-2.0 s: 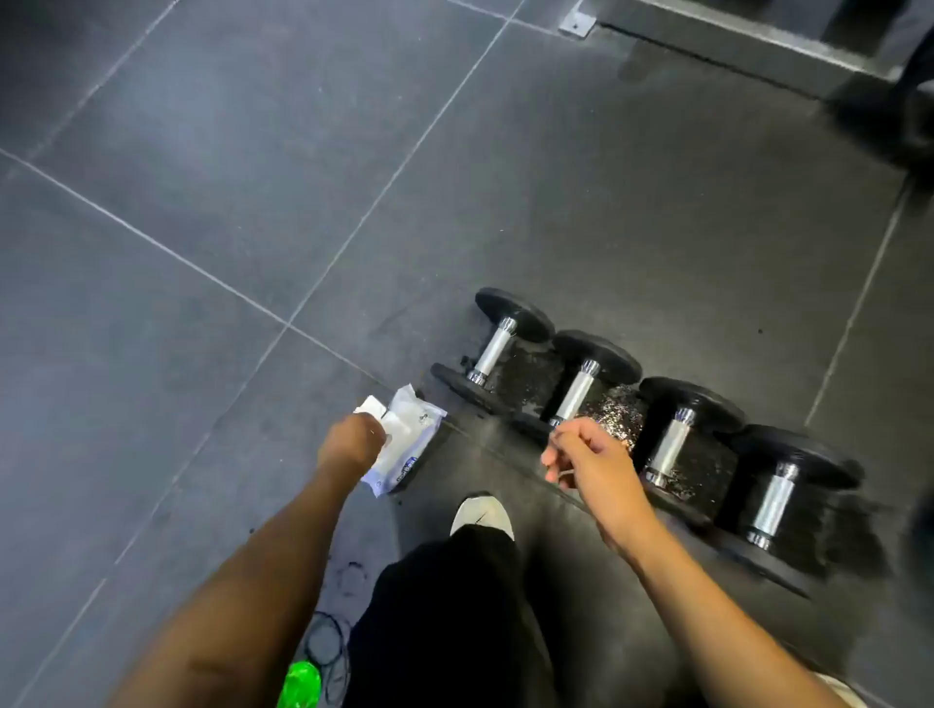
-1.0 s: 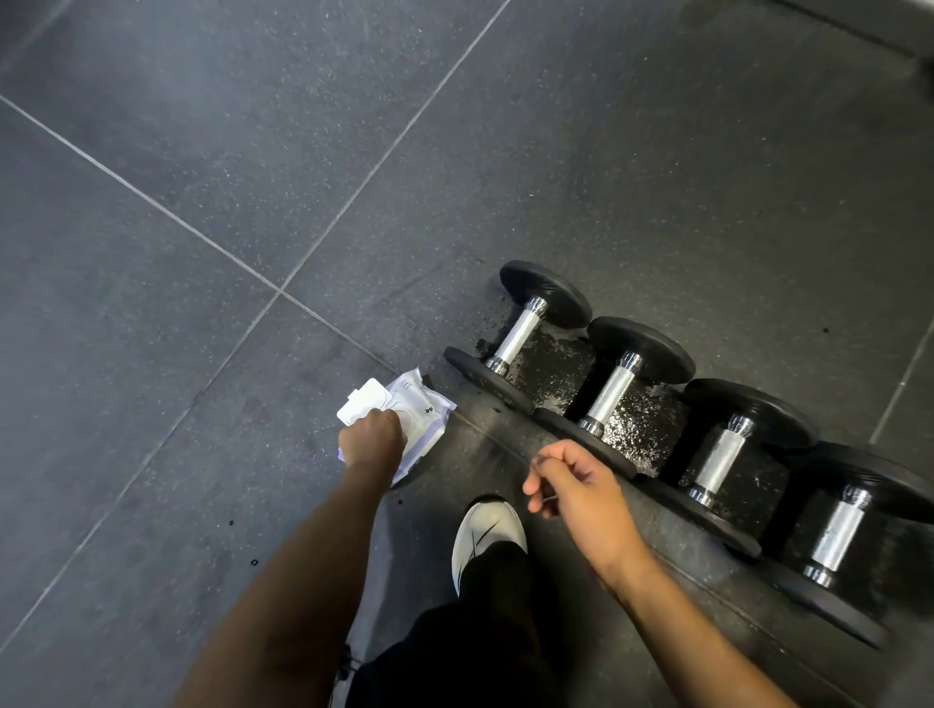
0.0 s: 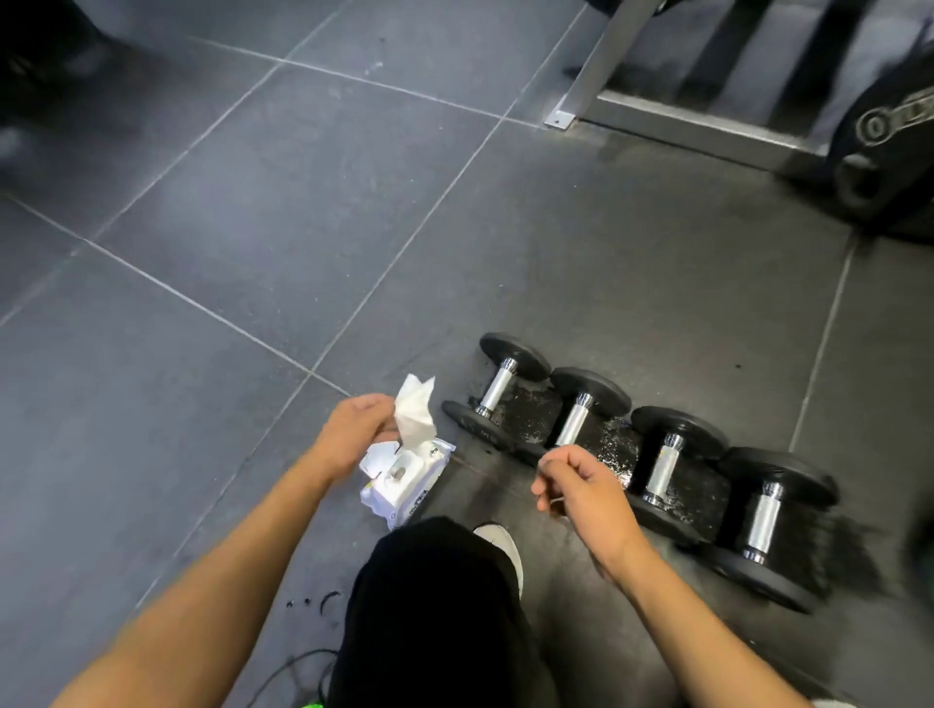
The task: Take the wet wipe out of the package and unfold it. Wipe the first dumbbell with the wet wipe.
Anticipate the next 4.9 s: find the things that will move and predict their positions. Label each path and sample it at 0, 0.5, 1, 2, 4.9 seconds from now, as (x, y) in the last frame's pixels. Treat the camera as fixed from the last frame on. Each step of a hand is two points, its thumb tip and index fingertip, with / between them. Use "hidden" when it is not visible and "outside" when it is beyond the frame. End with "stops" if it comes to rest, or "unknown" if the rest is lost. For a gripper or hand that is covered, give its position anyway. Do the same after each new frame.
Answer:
white wet wipe: (414, 410) (664, 418) outside (891, 446) hidden
left hand: (399, 416)/(405, 421) (634, 393)/(651, 418) (927, 517)/outside (821, 349)/(846, 365) (481, 415)/(453, 415)
right hand: (546, 468)/(540, 477) (714, 411)/(682, 409) outside outside unknown

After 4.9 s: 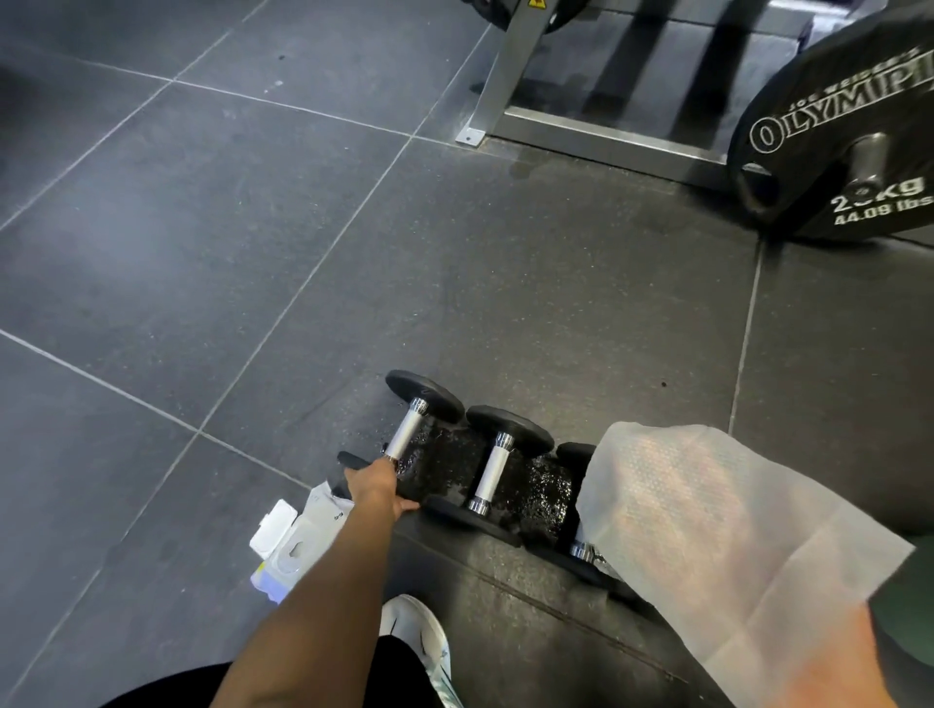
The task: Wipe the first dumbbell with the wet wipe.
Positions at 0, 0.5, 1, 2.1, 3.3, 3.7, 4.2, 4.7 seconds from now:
white wet wipe: hidden hidden (800, 510) (865, 516) (864, 501) (906, 522) (911, 537) (921, 537)
black dumbbell with chrome handle: (404, 432) (451, 360) (822, 483) (891, 506) (856, 492) (916, 505) (890, 511) outside
left hand: (388, 470)/(359, 470) (412, 408)/(400, 397) (736, 552)/(718, 520) (803, 589)/(746, 436) (726, 439)/(745, 467) (890, 674)/(803, 432) (683, 400)/(828, 545) outside/(775, 398)

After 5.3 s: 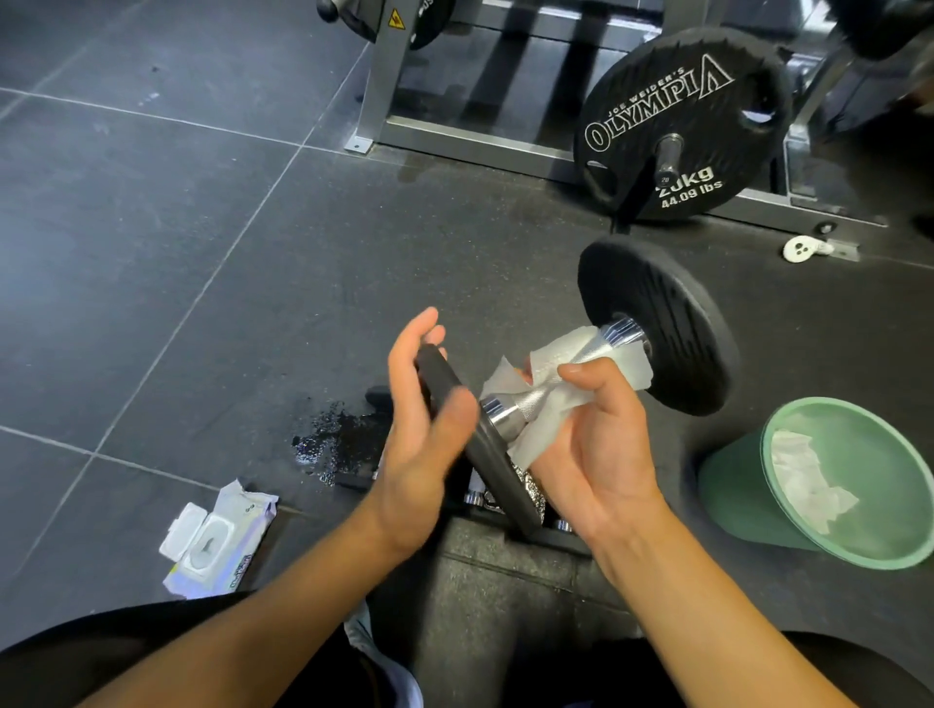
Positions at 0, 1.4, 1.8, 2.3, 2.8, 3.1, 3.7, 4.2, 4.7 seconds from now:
white wet wipe: (562, 388) (573, 395) (571, 390) (567, 393) (568, 393) (550, 391) (566, 372) (581, 383) (585, 372)
left hand: (476, 381)/(446, 316) (434, 372)/(541, 411) (577, 514)/(503, 383) (433, 335)/(512, 373) (492, 358)/(477, 351) (460, 379)/(519, 400) (546, 429)/(492, 373) (451, 331)/(513, 389) (575, 491)/(559, 440)
right hand: (546, 366)/(517, 352) (568, 380)/(553, 369) (568, 369)/(540, 367) (575, 368)/(554, 363) (580, 362)/(556, 362) (551, 372)/(525, 371) (566, 363)/(543, 353) (593, 346)/(590, 359) (601, 337)/(589, 352)

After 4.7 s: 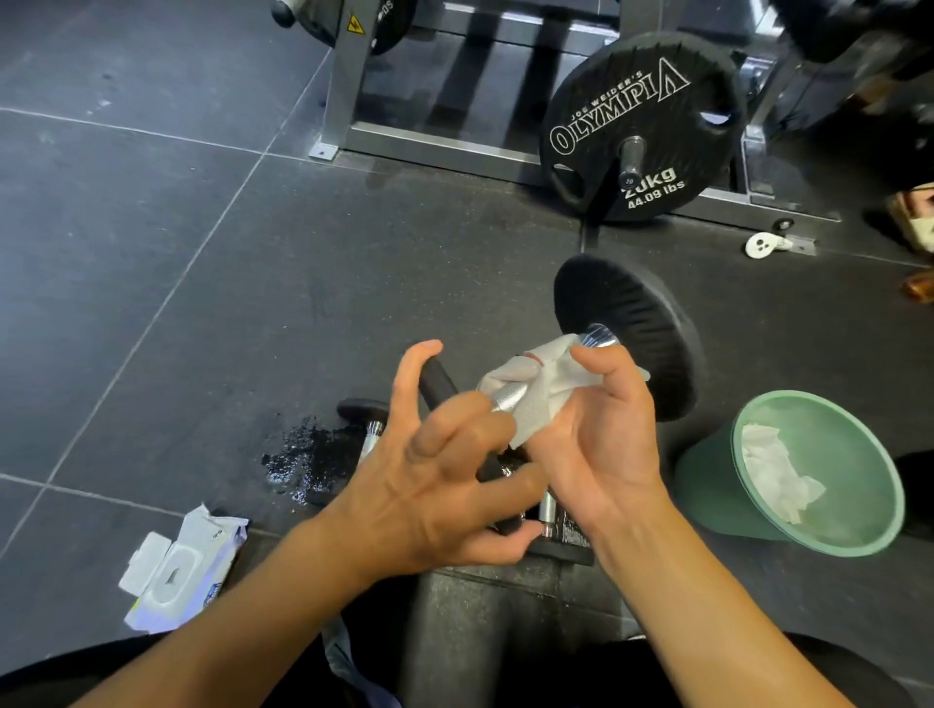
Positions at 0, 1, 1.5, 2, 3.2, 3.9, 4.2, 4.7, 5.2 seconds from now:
white wet wipe: (547, 382) (559, 385) (561, 380) (561, 376) (544, 387) (535, 380) (534, 387) (531, 384) (527, 394)
black dumbbell with chrome handle: (540, 380) (548, 381) (545, 383) (540, 381) (527, 379) (518, 372) (522, 383) (520, 377) (523, 392)
left hand: (544, 505)/(523, 455) (517, 480)/(460, 417) (432, 342)/(428, 394) (494, 432)/(451, 420) (414, 355)/(402, 386) (506, 425)/(474, 465) (379, 338)/(386, 395) (475, 378)/(456, 448) (399, 361)/(390, 398)
right hand: (563, 345)/(551, 362) (581, 352)/(578, 356) (575, 371)/(585, 361) (573, 370)/(570, 364) (559, 362)/(557, 349) (556, 359)/(550, 347) (557, 364)/(549, 350) (554, 362)/(547, 356) (539, 368)/(512, 354)

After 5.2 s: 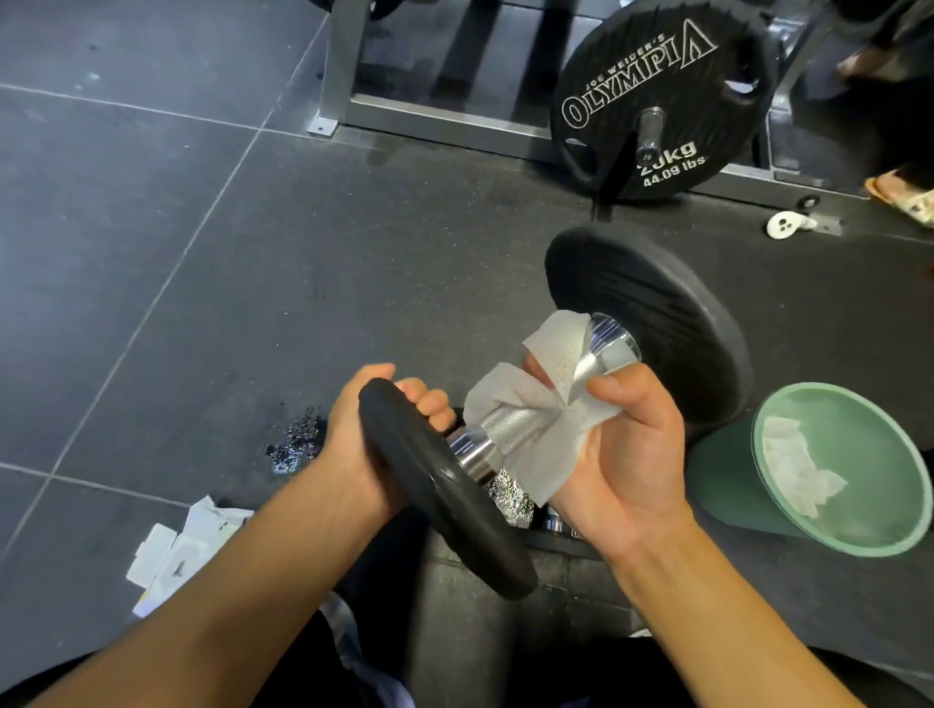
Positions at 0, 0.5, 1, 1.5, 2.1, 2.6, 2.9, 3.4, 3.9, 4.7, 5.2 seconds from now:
white wet wipe: (546, 406) (559, 392) (542, 410) (551, 388) (538, 412) (552, 396) (546, 391) (564, 385) (568, 376) (562, 375) (568, 382)
black dumbbell with chrome handle: (540, 400) (545, 390) (537, 400) (534, 390) (525, 402) (547, 388) (545, 384) (561, 378) (567, 373) (563, 372) (573, 373)
left hand: (404, 361)/(395, 405) (483, 379)/(472, 447) (405, 347)/(396, 389) (479, 390)/(460, 447) (385, 347)/(383, 394) (441, 367)/(470, 389) (419, 330)/(401, 372) (421, 321)/(500, 385) (574, 525)/(550, 422) (570, 487)/(515, 373) (417, 303)/(527, 362)
right hand: (559, 376)/(530, 361) (581, 359)/(584, 371) (561, 387)/(525, 363) (562, 377)/(568, 369) (548, 404)/(522, 366) (562, 394)/(526, 367) (555, 392)/(530, 359) (569, 384)/(544, 364) (571, 376)/(548, 355) (570, 378)/(546, 356) (560, 389)/(558, 380)

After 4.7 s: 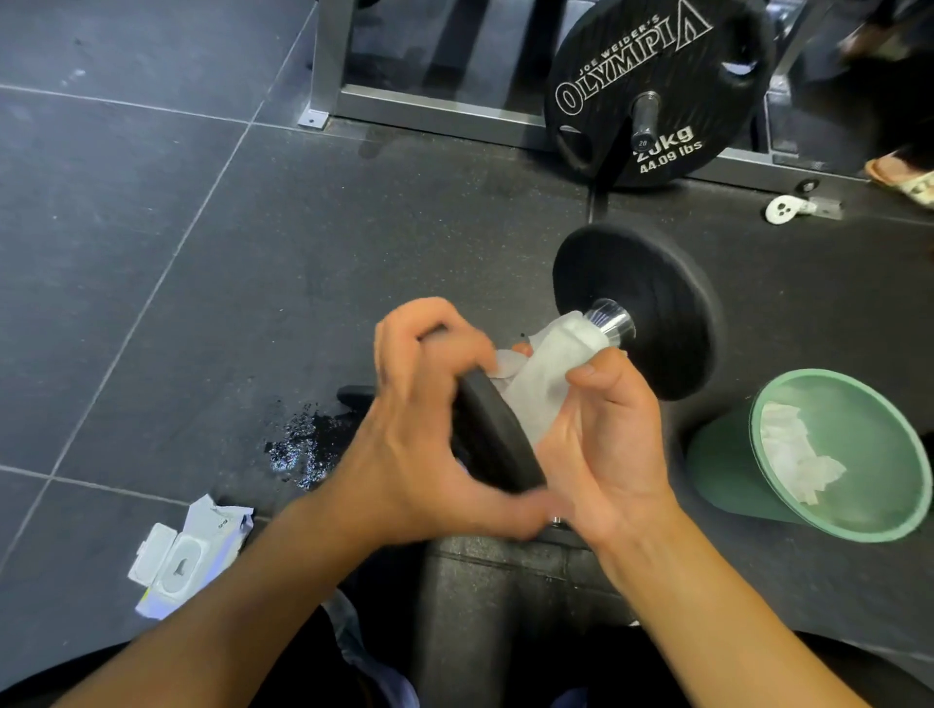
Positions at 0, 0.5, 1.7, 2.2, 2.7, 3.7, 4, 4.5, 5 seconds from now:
white wet wipe: (552, 368) (558, 374) (571, 367) (568, 369) (581, 365) (590, 359) (584, 351) (589, 354) (596, 363)
black dumbbell with chrome handle: (552, 365) (561, 365) (570, 362) (568, 360) (587, 356) (582, 363) (585, 356) (584, 352) (587, 359)
left hand: (560, 481)/(502, 367) (402, 297)/(512, 356) (565, 488)/(478, 285) (468, 326)/(447, 280) (560, 504)/(451, 278) (578, 497)/(539, 320) (523, 369)/(488, 301) (546, 457)/(444, 277) (570, 500)/(526, 337)
right hand: (559, 371)/(535, 349) (549, 382)/(548, 373) (557, 374)/(529, 345) (553, 369)/(542, 346) (572, 364)/(564, 341) (576, 365)/(535, 341) (589, 367)/(568, 341) (607, 342)/(630, 336) (623, 331)/(631, 341)

